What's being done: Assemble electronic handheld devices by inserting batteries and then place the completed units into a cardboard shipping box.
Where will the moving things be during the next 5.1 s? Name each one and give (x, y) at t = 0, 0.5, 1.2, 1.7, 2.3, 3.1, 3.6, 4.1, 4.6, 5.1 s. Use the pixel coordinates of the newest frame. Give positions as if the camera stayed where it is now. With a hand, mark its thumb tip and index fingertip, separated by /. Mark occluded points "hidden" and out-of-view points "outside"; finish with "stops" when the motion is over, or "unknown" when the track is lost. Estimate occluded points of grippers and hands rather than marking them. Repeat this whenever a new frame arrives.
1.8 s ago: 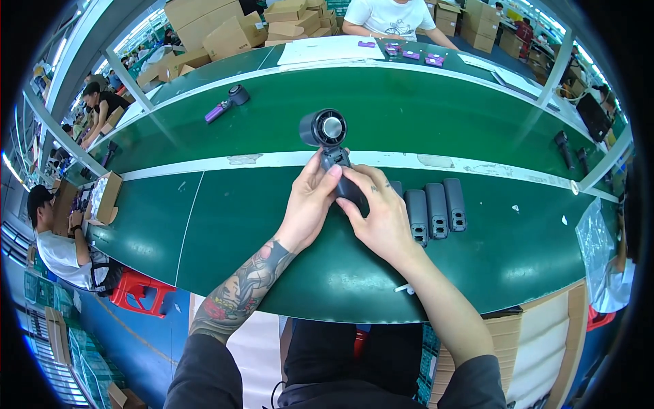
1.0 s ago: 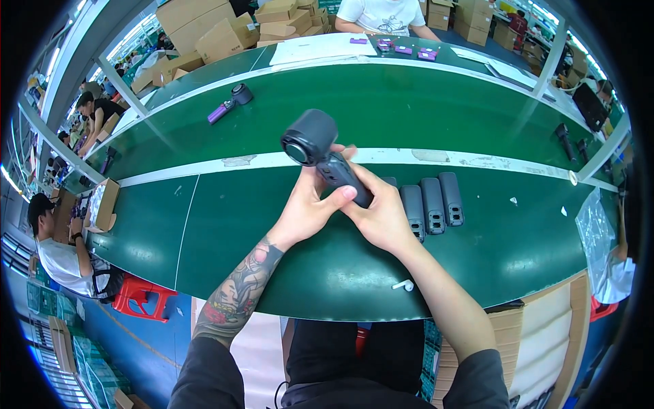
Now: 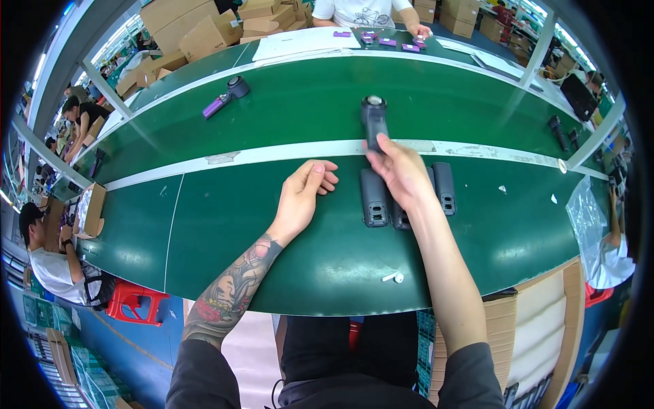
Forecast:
dark grey handheld fan: (375, 123) (457, 110) stops
handheld fan with purple battery: (226, 97) (226, 97) (238, 94) (275, 99) (316, 141) (328, 142) (324, 148) (350, 139) (335, 141) (320, 147)
dark grey handle cover: (374, 197) (345, 200) (309, 202) (321, 190) (340, 154) (330, 167) hidden hidden hidden hidden
left hand: (317, 167)/(332, 170) (305, 160)/(310, 155) (229, 110)/(216, 102) (272, 113)/(279, 114) (304, 145)/(315, 137) (324, 160)/(328, 144) (342, 172)/(331, 144) (357, 188)/(342, 143) (352, 195)/(347, 143) (349, 176)/(341, 147)
right hand: (380, 142)/(369, 144) (373, 187)/(353, 172) (329, 208)/(319, 189) (336, 200)/(327, 180) (346, 175)/(346, 150) (334, 186)/(333, 151) (340, 190)/(337, 144) (352, 163)/(338, 157) (344, 173)/(347, 152) (345, 188)/(340, 152)

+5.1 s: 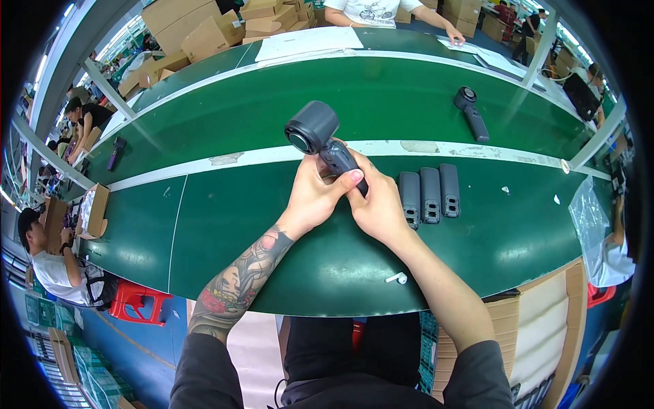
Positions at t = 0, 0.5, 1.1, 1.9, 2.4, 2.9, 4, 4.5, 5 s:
handheld fan with purple battery: (327, 147) (381, 138) (380, 142) (394, 134) (423, 94) stops
dark grey handle cover: (410, 198) (410, 198) (410, 198) (410, 198) (410, 198) (382, 197) (352, 174) (359, 178) (353, 179)
dark grey handle cover: (430, 194) (430, 194) (430, 194) (430, 194) (430, 194) (408, 198) (372, 183) (374, 183) (368, 187)
dark grey handle cover: (450, 190) (450, 190) (450, 190) (450, 190) (450, 190) (431, 193) (400, 169) (393, 187) (387, 203)
left hand: (355, 175)/(347, 146) (319, 154)/(336, 155) (369, 196)/(356, 142) (356, 181)/(352, 152) (348, 176)/(351, 161) (366, 215)/(376, 181) (356, 208)/(363, 174) (364, 210)/(373, 179) (358, 207)/(367, 179)
right hand: (351, 187)/(346, 152) (401, 141)/(376, 147) (371, 149)/(345, 161) (391, 140)/(376, 149) (420, 151)/(413, 128) (416, 203)/(405, 169) (397, 176)/(397, 152) (394, 174)/(400, 156) (380, 181)/(376, 163)

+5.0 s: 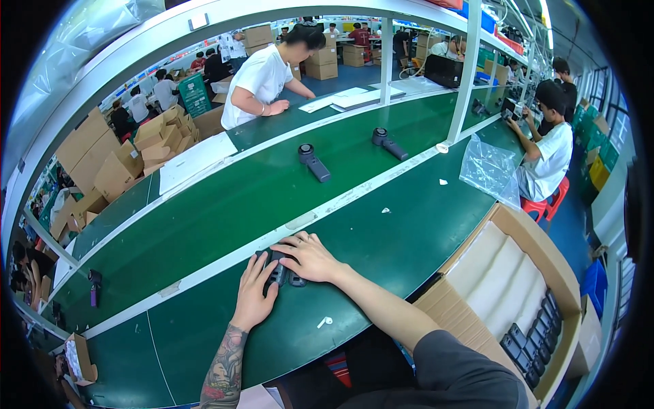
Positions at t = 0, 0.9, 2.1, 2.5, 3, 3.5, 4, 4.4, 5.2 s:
handheld fan with purple battery: (95, 287) (95, 287) (95, 287) (95, 287) (95, 287) (95, 287) (95, 287) (95, 287) (125, 262)
dark grey handle cover: (262, 268) (254, 265) (264, 290) (264, 291) (260, 292) (261, 292) (262, 292) stops
dark grey handle cover: (296, 272) (294, 262) (262, 258) (258, 261) (258, 264) (257, 263) (257, 266) (248, 270) (255, 233)
left hand: (279, 285)/(275, 262) (264, 288)/(268, 262) (261, 287)/(277, 270) (263, 287)/(277, 272) (255, 282)/(268, 266) (251, 278)/(256, 262) (255, 276)/(262, 265) (250, 274)/(251, 260) (129, 279)/(122, 281)
right hand: (284, 259)/(277, 247) (299, 240)/(299, 226) (295, 255)/(290, 241) (292, 259)/(285, 245) (290, 261)/(285, 250) (290, 263)/(285, 251) (290, 265)/(288, 254) (292, 265)/(288, 254) (293, 251)/(288, 237)

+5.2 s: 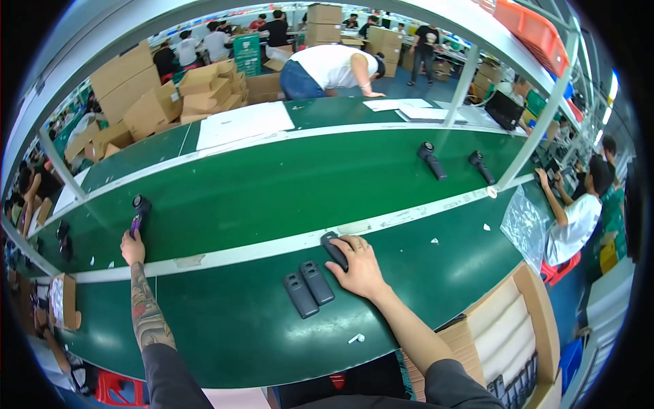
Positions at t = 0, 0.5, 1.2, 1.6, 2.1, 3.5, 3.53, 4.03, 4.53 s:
handheld fan with purple battery: (138, 216) (209, 203) (356, 231) (354, 230) (349, 230) (326, 222) (325, 222) (358, 214) (384, 188)
dark grey handle cover: (335, 251) (335, 240) (323, 235) (316, 237) hidden hidden hidden hidden hidden
left hand: (136, 231)/(128, 230) (199, 205)/(205, 194) (299, 220)/(308, 212) (315, 228)/(312, 211) (328, 243)/(319, 221) (317, 234)/(316, 224) (317, 234)/(316, 224) (276, 222)/(284, 223) (285, 225)/(292, 228)
right hand: (336, 256)/(334, 240) (339, 251)/(337, 232) (323, 247)/(326, 224) (318, 248)/(323, 223) (322, 257)/(321, 230) (325, 247)/(327, 223) (323, 249)/(324, 225) (355, 223)/(340, 226) (382, 213)/(372, 211)

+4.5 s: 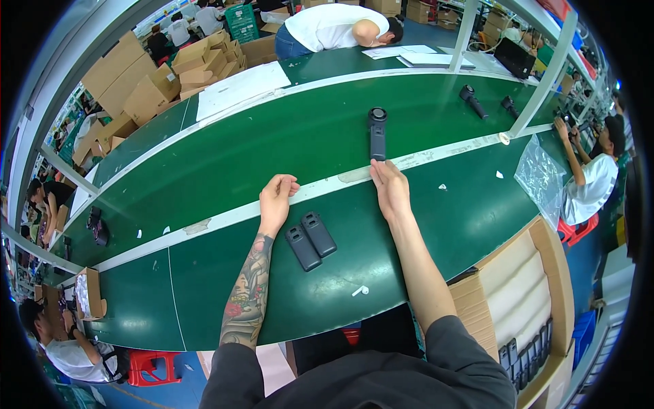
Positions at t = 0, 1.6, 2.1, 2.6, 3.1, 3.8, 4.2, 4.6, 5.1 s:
left hand: (287, 179)/(295, 182) (284, 181)/(292, 182) (284, 182)/(291, 182) (284, 182)/(292, 182) (306, 182)/(310, 176) (312, 190)/(314, 184) (310, 192)/(313, 186) (309, 194)/(312, 191) (297, 185)/(302, 183)

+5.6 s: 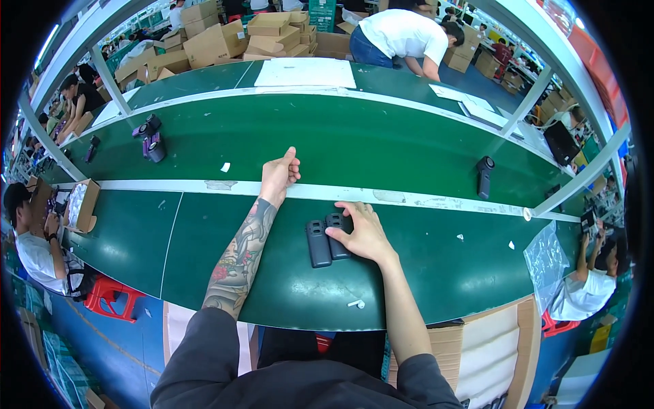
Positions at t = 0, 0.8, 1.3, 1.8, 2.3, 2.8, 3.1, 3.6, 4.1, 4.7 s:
handheld fan with purple battery: (153, 146) (155, 148) (221, 127) (360, 172) (361, 177) (368, 179) (368, 177) (376, 184) (373, 183) (410, 158)
dark grey handle cover: (338, 235) (342, 209) (344, 207) (354, 203) (348, 200) (358, 198) hidden hidden hidden hidden
left hand: (292, 161)/(298, 163) (171, 151)/(150, 160) (210, 130)/(212, 131) (310, 154)/(330, 155) (342, 181)/(345, 166) (350, 202)/(354, 180) (359, 205)/(362, 184) (343, 180)/(348, 182) (322, 170)/(329, 170) (193, 148)/(171, 148)
right hand: (337, 225)/(339, 209) (341, 217)/(341, 195) (344, 216)/(346, 198) (351, 208)/(357, 190) (348, 209)/(355, 191) (353, 210)/(364, 192) (354, 212)/(363, 189) (362, 206)/(356, 192) (376, 197)/(363, 194) (322, 231)/(329, 214)

